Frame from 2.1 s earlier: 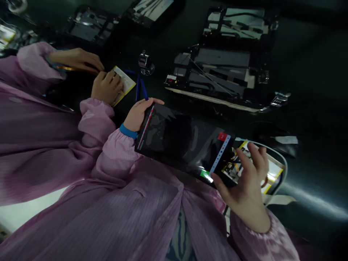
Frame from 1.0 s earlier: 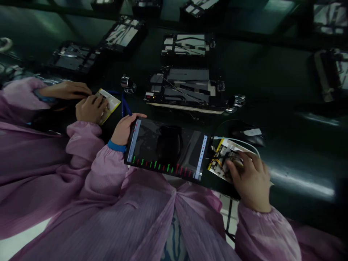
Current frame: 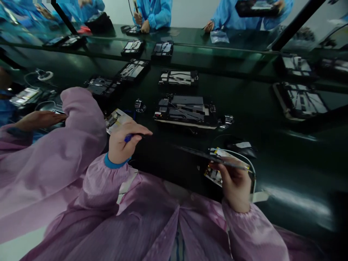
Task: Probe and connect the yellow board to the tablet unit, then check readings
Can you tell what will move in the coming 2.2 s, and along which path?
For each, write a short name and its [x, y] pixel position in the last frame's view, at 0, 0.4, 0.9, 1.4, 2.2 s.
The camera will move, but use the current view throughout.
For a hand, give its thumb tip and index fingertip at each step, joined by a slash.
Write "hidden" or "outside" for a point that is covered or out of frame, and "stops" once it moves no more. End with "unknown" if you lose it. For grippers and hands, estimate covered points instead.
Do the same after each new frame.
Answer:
black tablet display panel: [179, 154] [176, 157] [174, 159] [171, 154] [171, 154]
blue pen: [129, 137] [126, 153] [146, 154] [214, 160] [182, 146]
yellow-edged test board: [227, 167] [227, 167] [227, 167] [232, 174] [234, 170]
orange ribbon cable: [232, 170] [232, 170] [232, 170] [228, 170] [222, 170]
left hand: [142, 136]/[146, 133] [139, 151]/[149, 147] [149, 158]/[153, 153] [209, 165]/[206, 157] [180, 145]/[181, 127]
right hand: [219, 163]/[221, 162] [215, 171]/[212, 171] [230, 183]/[222, 177] [208, 171]/[214, 160] [223, 194]/[226, 193]

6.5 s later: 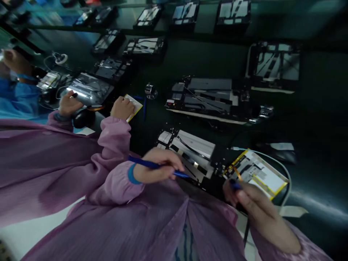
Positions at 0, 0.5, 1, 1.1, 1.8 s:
blue pen: [158, 167] [186, 175] [176, 168] [171, 168] [172, 174]
small blue pen cap: [235, 185] [253, 194] [279, 208] [223, 187] hidden
left hand: [181, 170]/[184, 174] [202, 182]/[202, 184] [189, 171]/[186, 169] [185, 172]/[179, 169] [186, 181]/[178, 178]

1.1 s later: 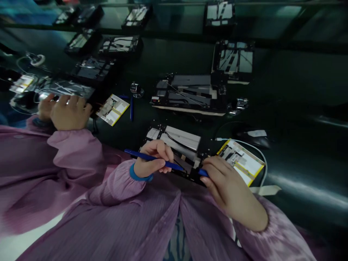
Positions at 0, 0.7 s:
left hand: [166, 162]/[163, 161] [168, 170]/[162, 169]
right hand: [204, 175]/[201, 173] [197, 161]/[190, 147]

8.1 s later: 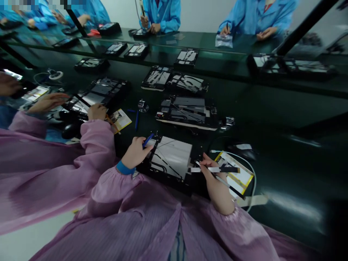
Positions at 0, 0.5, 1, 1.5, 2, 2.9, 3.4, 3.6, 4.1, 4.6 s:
black tablet display panel: [172, 159] [173, 143] [171, 162] [173, 162] [171, 159] [175, 150] stops
blue pen: [148, 140] [116, 137] [117, 163] [137, 164] [180, 200] [221, 166] [227, 160] [229, 161] [228, 163] [229, 165]
left hand: [151, 145]/[147, 141] [135, 133]/[130, 133] [135, 155]/[136, 150] [141, 159]/[151, 153] [179, 188]/[189, 177] [220, 174]/[214, 171] [220, 169]/[216, 168] [219, 167]/[214, 167] [217, 166]/[212, 169] [216, 165]/[211, 168]
right hand: [201, 164]/[200, 165] [218, 161]/[218, 156] [214, 158]/[212, 149] [198, 153]/[198, 145] [211, 161]/[208, 153] [225, 182]/[231, 172] [228, 188]/[222, 177] [223, 186]/[221, 173] [221, 185]/[221, 172] [220, 185]/[220, 172]

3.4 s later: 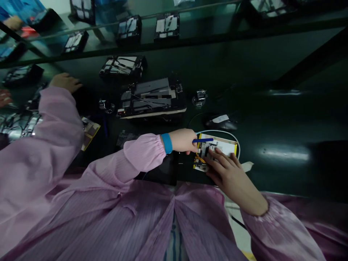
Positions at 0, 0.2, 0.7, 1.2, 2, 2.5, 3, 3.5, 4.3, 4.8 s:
blue pen: [203, 141] [206, 141] [206, 142] [207, 144] [213, 150] [207, 157] [191, 145] [189, 152] [195, 153] [195, 152]
orange ribbon cable: hidden hidden hidden hidden hidden [217, 167] [211, 174] [198, 171] [196, 169] [196, 168]
left hand: [197, 152]/[193, 152] [197, 150]/[192, 151] [195, 149]/[192, 153] [194, 148]/[191, 152] [205, 154]/[200, 149] [201, 161]/[201, 160] [203, 171]/[202, 167] [196, 172]/[205, 165] [195, 170]/[202, 165] [194, 170]/[202, 164]
right hand: [209, 168]/[203, 158] [204, 167]/[201, 155] [202, 167]/[200, 153] [201, 167]/[200, 153] [203, 166]/[202, 156] [223, 170]/[223, 167] [229, 191]/[220, 186] [200, 171]/[202, 183] [198, 169]/[198, 181] [197, 169]/[196, 178]

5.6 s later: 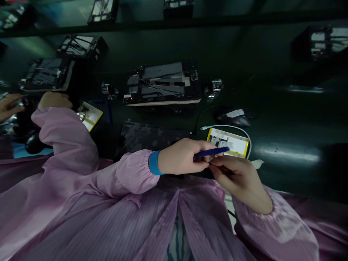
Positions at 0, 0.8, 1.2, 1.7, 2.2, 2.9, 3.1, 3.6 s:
black tablet display panel: [152, 140] [156, 150] [154, 148] [158, 149] [152, 151] [143, 153] [142, 153] [150, 150]
blue pen: [211, 152] [120, 131] [115, 132] [119, 125] [110, 123] [94, 118] [92, 118] [98, 121]
yellow-edged test board: [227, 147] [227, 147] [223, 150] [217, 153] stops
orange ribbon cable: [213, 164] [223, 167] [217, 154] [216, 164] stops
left hand: [206, 163]/[219, 159] [127, 133]/[123, 131] [125, 134]/[121, 129] [125, 126]/[126, 126] unknown
right hand: [212, 165]/[208, 171] [224, 172]/[218, 165] [220, 155]/[227, 140] [210, 162]/[227, 137] [155, 186]/[152, 163] [152, 166]/[157, 136] [145, 172]/[142, 145] [132, 191]/[120, 172]

